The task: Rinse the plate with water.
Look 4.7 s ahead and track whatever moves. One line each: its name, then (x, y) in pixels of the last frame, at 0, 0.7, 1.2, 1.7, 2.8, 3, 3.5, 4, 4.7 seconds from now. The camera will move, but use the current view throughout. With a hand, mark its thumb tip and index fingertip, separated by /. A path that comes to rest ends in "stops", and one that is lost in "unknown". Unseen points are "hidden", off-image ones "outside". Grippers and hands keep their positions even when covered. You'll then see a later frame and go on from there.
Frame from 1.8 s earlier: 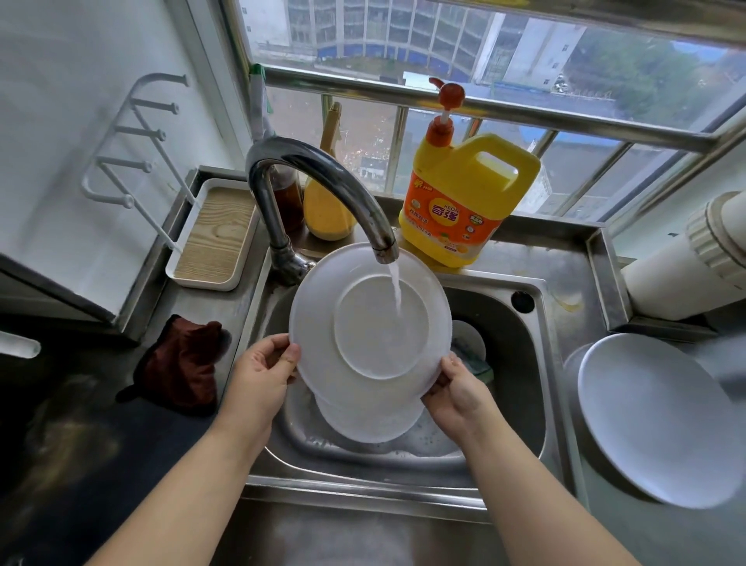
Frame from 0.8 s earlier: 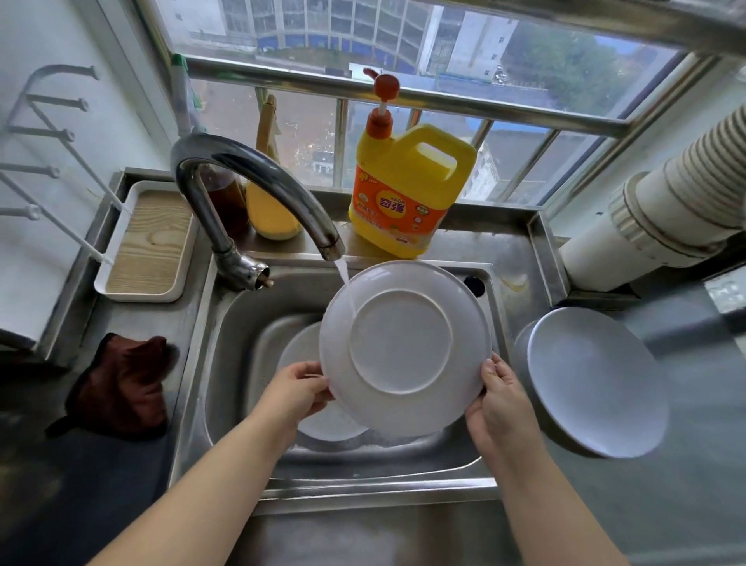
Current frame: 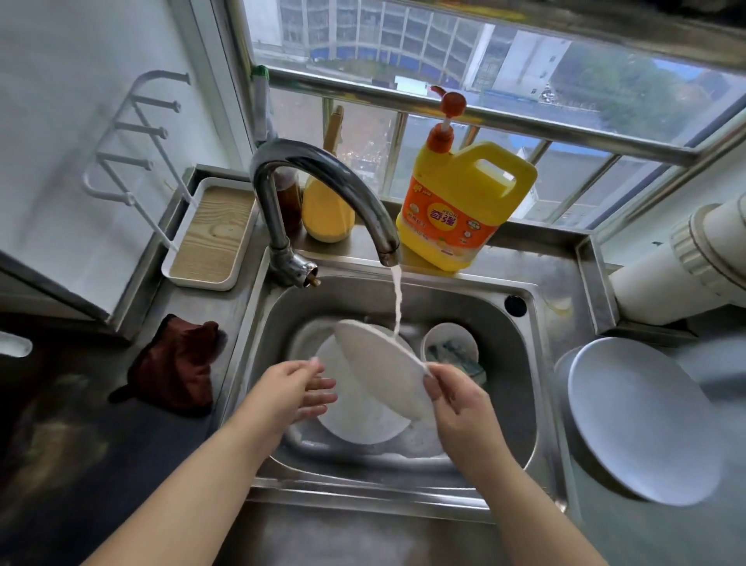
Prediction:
white plate: (385, 369) (386, 352) (404, 340) (433, 382) (397, 347) (426, 367) (499, 394) (628, 425) (634, 427)
left hand: (316, 361)/(325, 372) (331, 379)/(331, 358) (338, 362)/(343, 342) (362, 372)/(362, 370) (320, 362)/(311, 342) (332, 371)/(326, 350) (376, 388)/(380, 378) (433, 403)/(439, 397) (404, 393)/(408, 386)
right hand: (423, 372)/(412, 375) (465, 422)/(474, 388) (473, 369)/(462, 363) (496, 390)/(488, 393) (456, 379)/(453, 371) (479, 389)/(475, 390) (568, 443)/(569, 464) (674, 500)/(667, 507) (648, 457)/(649, 478)

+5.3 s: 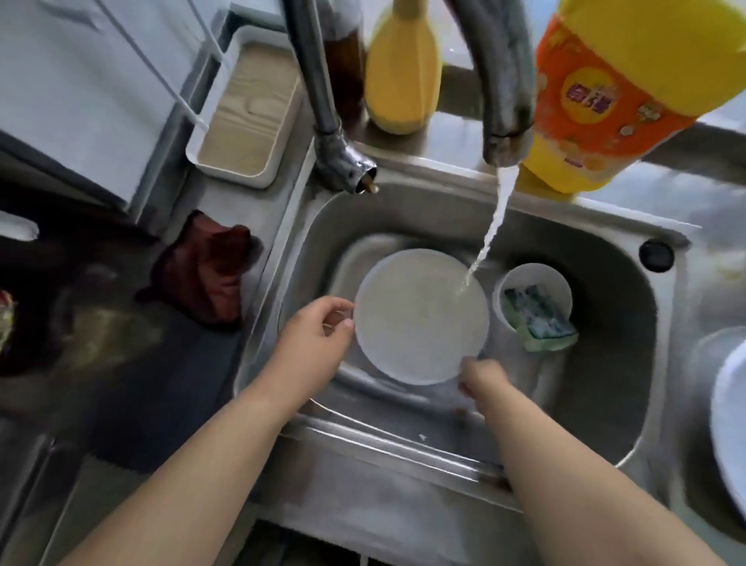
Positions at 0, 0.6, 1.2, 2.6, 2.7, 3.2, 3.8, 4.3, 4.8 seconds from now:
white plate: (421, 316) (427, 328) (494, 322) (413, 308) (422, 318) (493, 335) (513, 274) (370, 272) (331, 271)
left hand: (347, 320)/(358, 308) (353, 328)/(359, 316) (391, 350)/(409, 354) (329, 307)/(336, 310) (331, 317)/(339, 320) (379, 343)/(386, 346) (416, 308)/(411, 288) (296, 297)/(295, 284) (258, 301)/(251, 288)
right hand: (463, 364)/(460, 376) (482, 357)/(467, 345) (546, 381)/(553, 360) (468, 375)/(456, 359) (481, 384)/(469, 365) (558, 404)/(564, 377) (554, 359)/(566, 331) (452, 307)/(430, 302) (471, 236)/(461, 252)

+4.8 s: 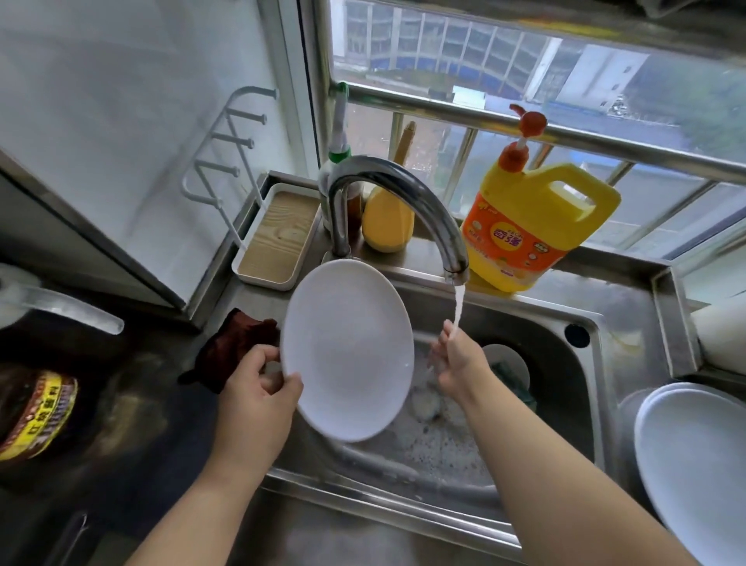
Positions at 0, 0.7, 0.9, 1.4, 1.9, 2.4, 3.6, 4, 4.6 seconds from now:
white plate: (347, 350) (446, 341) (479, 351) (496, 397) (440, 376) (447, 382) (474, 347) (455, 323) (392, 338)
left hand: (298, 373)/(296, 362) (372, 360)/(375, 343) (398, 372)/(405, 343) (412, 385)/(425, 377) (351, 389)/(349, 371) (396, 366)/(408, 364) (438, 346)/(447, 338) (403, 327)/(413, 314) (330, 358)/(339, 336)
right hand: (444, 323)/(438, 335) (516, 361)/(504, 355) (552, 379)/(539, 377) (560, 426)/(557, 423) (493, 395)/(492, 386) (495, 425)/(488, 393) (528, 463)/(520, 445) (509, 449)/(496, 434) (478, 394)/(467, 382)

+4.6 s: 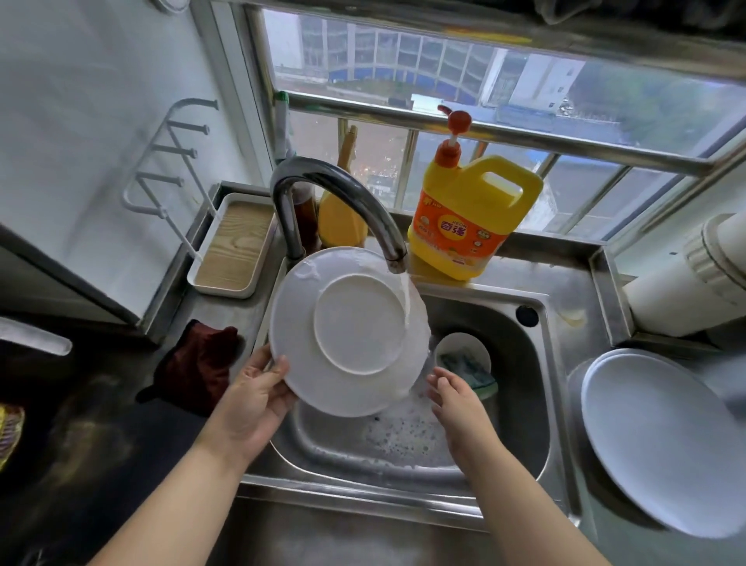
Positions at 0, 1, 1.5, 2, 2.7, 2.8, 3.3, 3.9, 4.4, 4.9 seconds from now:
white plate: (350, 331) (431, 384) (434, 391) (362, 365) (396, 347) (398, 348) (436, 340) (378, 307) (380, 343) (428, 374)
left hand: (290, 356)/(297, 334) (358, 414)/(366, 399) (371, 408)/(374, 396) (319, 385)/(326, 376) (323, 387)/(328, 380) (329, 386)/(337, 382) (366, 363)/(375, 360) (311, 345)/(316, 336) (318, 393)/(323, 382) (361, 354)/(385, 376)
right hand: (437, 378)/(428, 369) (507, 407)/(493, 396) (502, 395)/(487, 391) (410, 358)/(396, 360) (450, 355)/(440, 348) (457, 363)/(445, 354) (502, 379)/(491, 364) (441, 348)/(432, 336) (446, 356)/(428, 350) (462, 385)/(460, 401)

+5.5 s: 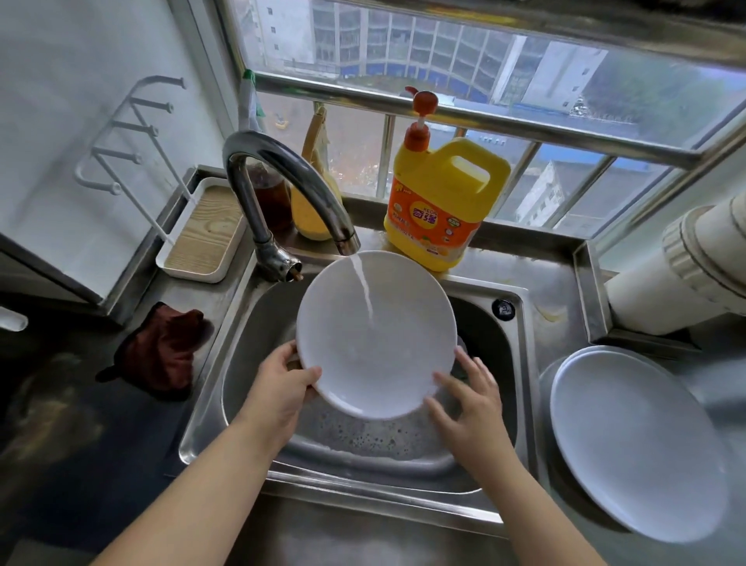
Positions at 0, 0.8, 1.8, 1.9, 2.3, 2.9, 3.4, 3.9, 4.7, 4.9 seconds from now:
white plate: (377, 334) (363, 357) (400, 310) (384, 311) (336, 344) (428, 365) (449, 377) (581, 421) (635, 443) (626, 437)
left hand: (318, 371)/(317, 344) (288, 358)/(291, 350) (317, 324)/(321, 311) (305, 323)/(307, 310) (259, 340)/(261, 327) (305, 392)/(312, 384) (327, 392)/(336, 385) (370, 395)/(379, 391) (398, 409)/(406, 406) (407, 397)/(416, 397)
right hand: (420, 400)/(425, 369) (428, 369)/(415, 369) (445, 351)/(444, 340) (426, 354)/(421, 344) (390, 375)/(381, 370) (471, 388)/(468, 387) (484, 421)/(490, 390) (639, 488)/(625, 510) (665, 518)/(663, 564) (647, 477)/(645, 500)

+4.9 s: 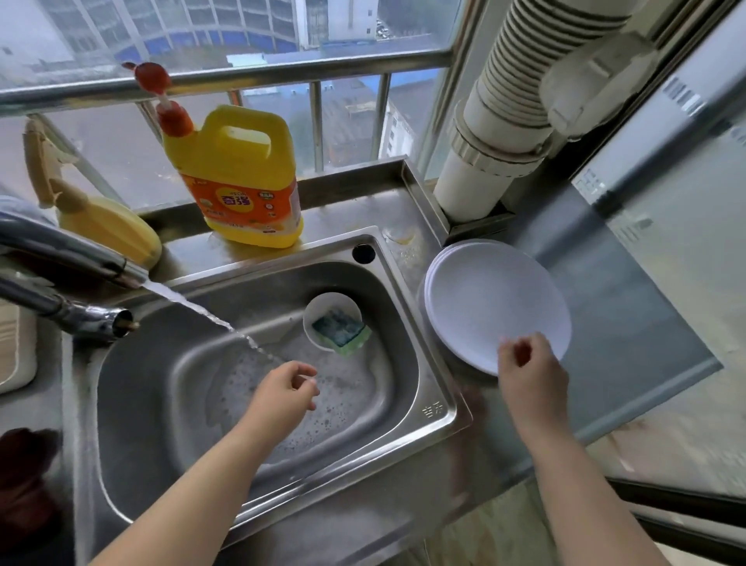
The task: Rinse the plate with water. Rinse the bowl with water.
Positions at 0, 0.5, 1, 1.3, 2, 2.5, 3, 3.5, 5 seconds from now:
green sponge: (342, 330) (332, 328) (297, 296) (190, 249) (194, 254) stops
small white bowl: (332, 320) (332, 320) (332, 320) (332, 320) (334, 321) (330, 327) (327, 332) (280, 376) (254, 353)
left hand: (308, 379)/(317, 373) (247, 392)/(254, 386) (227, 399)/(231, 390) (215, 393)/(220, 383) (254, 398)/(256, 389) (244, 406)/(248, 397) (237, 410)/(242, 403) (245, 369)/(250, 365) (224, 367)/(237, 363)
right hand: (505, 334)/(511, 351) (331, 352)/(350, 313) (305, 313)/(309, 282) (209, 277)/(220, 255) (341, 333)/(357, 339) (354, 326)/(357, 323) (348, 335)/(345, 317) (308, 387)/(296, 386) (279, 336)/(276, 344)

